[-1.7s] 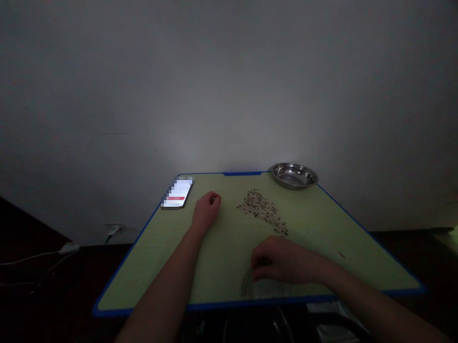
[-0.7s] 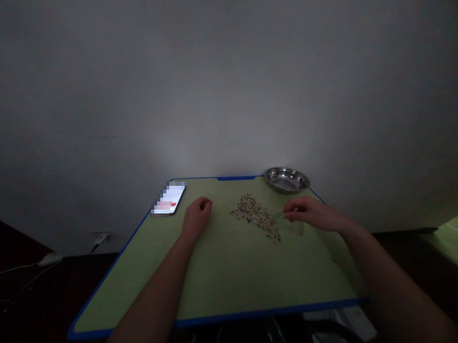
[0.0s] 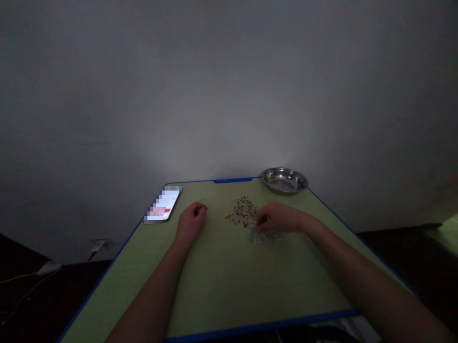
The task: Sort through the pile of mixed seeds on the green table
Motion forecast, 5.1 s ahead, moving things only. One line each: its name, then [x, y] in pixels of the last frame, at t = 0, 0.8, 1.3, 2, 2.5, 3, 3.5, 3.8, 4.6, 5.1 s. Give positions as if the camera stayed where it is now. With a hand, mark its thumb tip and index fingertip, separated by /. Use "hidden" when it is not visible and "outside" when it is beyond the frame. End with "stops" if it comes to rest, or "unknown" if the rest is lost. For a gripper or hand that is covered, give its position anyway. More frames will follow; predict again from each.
clear plastic protractor: [265, 233] [295, 225] [281, 243] [287, 250] [264, 244] [278, 238] [278, 235] [270, 241] [275, 246] [273, 248]
right hand: [261, 230]/[259, 230] [288, 218]/[296, 221] [276, 238]/[284, 237] [282, 245]/[285, 245] [261, 237]/[264, 238] [274, 233]/[280, 234] [272, 226]/[278, 228] [267, 232]/[275, 234] [270, 239]/[275, 239] [269, 241]/[274, 242]

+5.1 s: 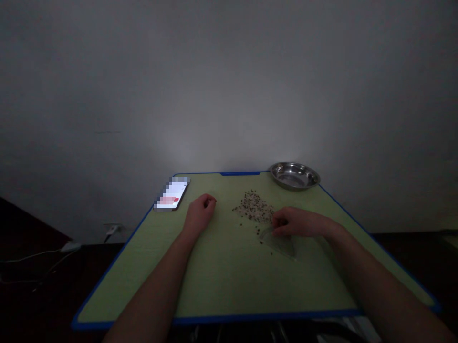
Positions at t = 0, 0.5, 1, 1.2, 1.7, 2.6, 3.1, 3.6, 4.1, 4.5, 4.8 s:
clear plastic protractor: [278, 242] [272, 228] [263, 224] [249, 219] [244, 228] [280, 240] [295, 252] [292, 249] [294, 247] [289, 254] [286, 253]
right hand: [275, 234]/[281, 236] [268, 221]/[273, 223] [258, 219]/[262, 221] [244, 215]/[247, 215] [235, 226]/[240, 227] [276, 230]/[279, 234] [288, 244]/[291, 248] [286, 239]/[289, 243] [286, 238]/[289, 243] [284, 242]/[287, 248] [281, 240]/[284, 246]

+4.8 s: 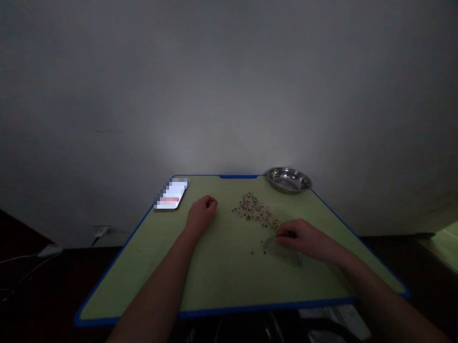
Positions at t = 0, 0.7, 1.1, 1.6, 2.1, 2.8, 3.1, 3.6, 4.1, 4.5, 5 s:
clear plastic protractor: [283, 251] [269, 243] [258, 257] [259, 288] [259, 291] [287, 241] [289, 249] [267, 217] [263, 195] [253, 186] [245, 196]
right hand: [279, 239]/[281, 245] [266, 232]/[268, 237] [253, 247]/[254, 249] [250, 280]/[251, 280] [250, 285]/[251, 285] [281, 232]/[284, 238] [280, 240]/[281, 243] [259, 209]/[260, 210] [263, 191]/[261, 192] [252, 183]/[249, 183] [245, 191]/[243, 192]

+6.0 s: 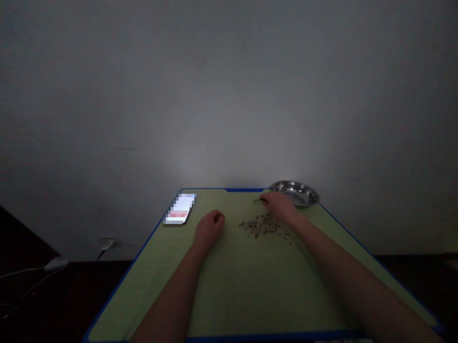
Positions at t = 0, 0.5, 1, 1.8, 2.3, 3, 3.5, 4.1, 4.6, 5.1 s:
clear plastic protractor: [265, 204] [261, 203] [259, 221] [266, 239] [277, 241] [274, 238] [273, 246] [267, 248] [277, 239] [283, 257]
pile of mixed seeds: [263, 227] [263, 227] [261, 228] [258, 233] [262, 236] [260, 236] [262, 235] [259, 234] [262, 234] [263, 232]
right hand: [263, 201]/[260, 201] [261, 199]/[259, 200] [260, 215]/[256, 216] [266, 235]/[261, 237] [285, 233]/[277, 233] [279, 233]/[270, 235] [280, 243]/[270, 244] [271, 243]/[262, 244] [282, 237]/[275, 238] [289, 251]/[281, 253]

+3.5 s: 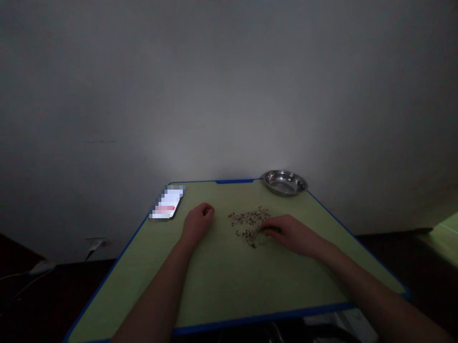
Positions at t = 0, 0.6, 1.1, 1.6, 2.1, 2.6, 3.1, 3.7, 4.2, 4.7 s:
clear plastic protractor: [261, 235] [255, 237] [265, 228] [271, 245] [262, 245] [259, 243] [259, 242] [256, 242] [256, 246] [257, 240]
right hand: [267, 232]/[258, 233] [259, 232]/[251, 233] [270, 226]/[264, 227] [276, 239]/[269, 241] [267, 239]/[258, 238] [264, 238]/[255, 237] [265, 236]/[256, 234] [261, 237]/[252, 235] [263, 240]/[253, 237] [265, 236]/[255, 232]

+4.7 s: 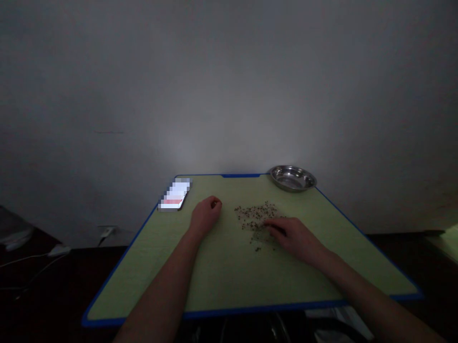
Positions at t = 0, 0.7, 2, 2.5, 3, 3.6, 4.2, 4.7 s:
clear plastic protractor: [263, 233] [264, 237] [262, 235] [260, 237] [258, 239] [268, 228] [255, 237] [261, 224]
right hand: [271, 229]/[261, 226] [270, 232]/[260, 228] [268, 230]/[258, 227] [267, 231]/[256, 228] [263, 232]/[254, 230] [274, 225]/[265, 224] [257, 227]/[253, 229] [262, 219]/[260, 223]

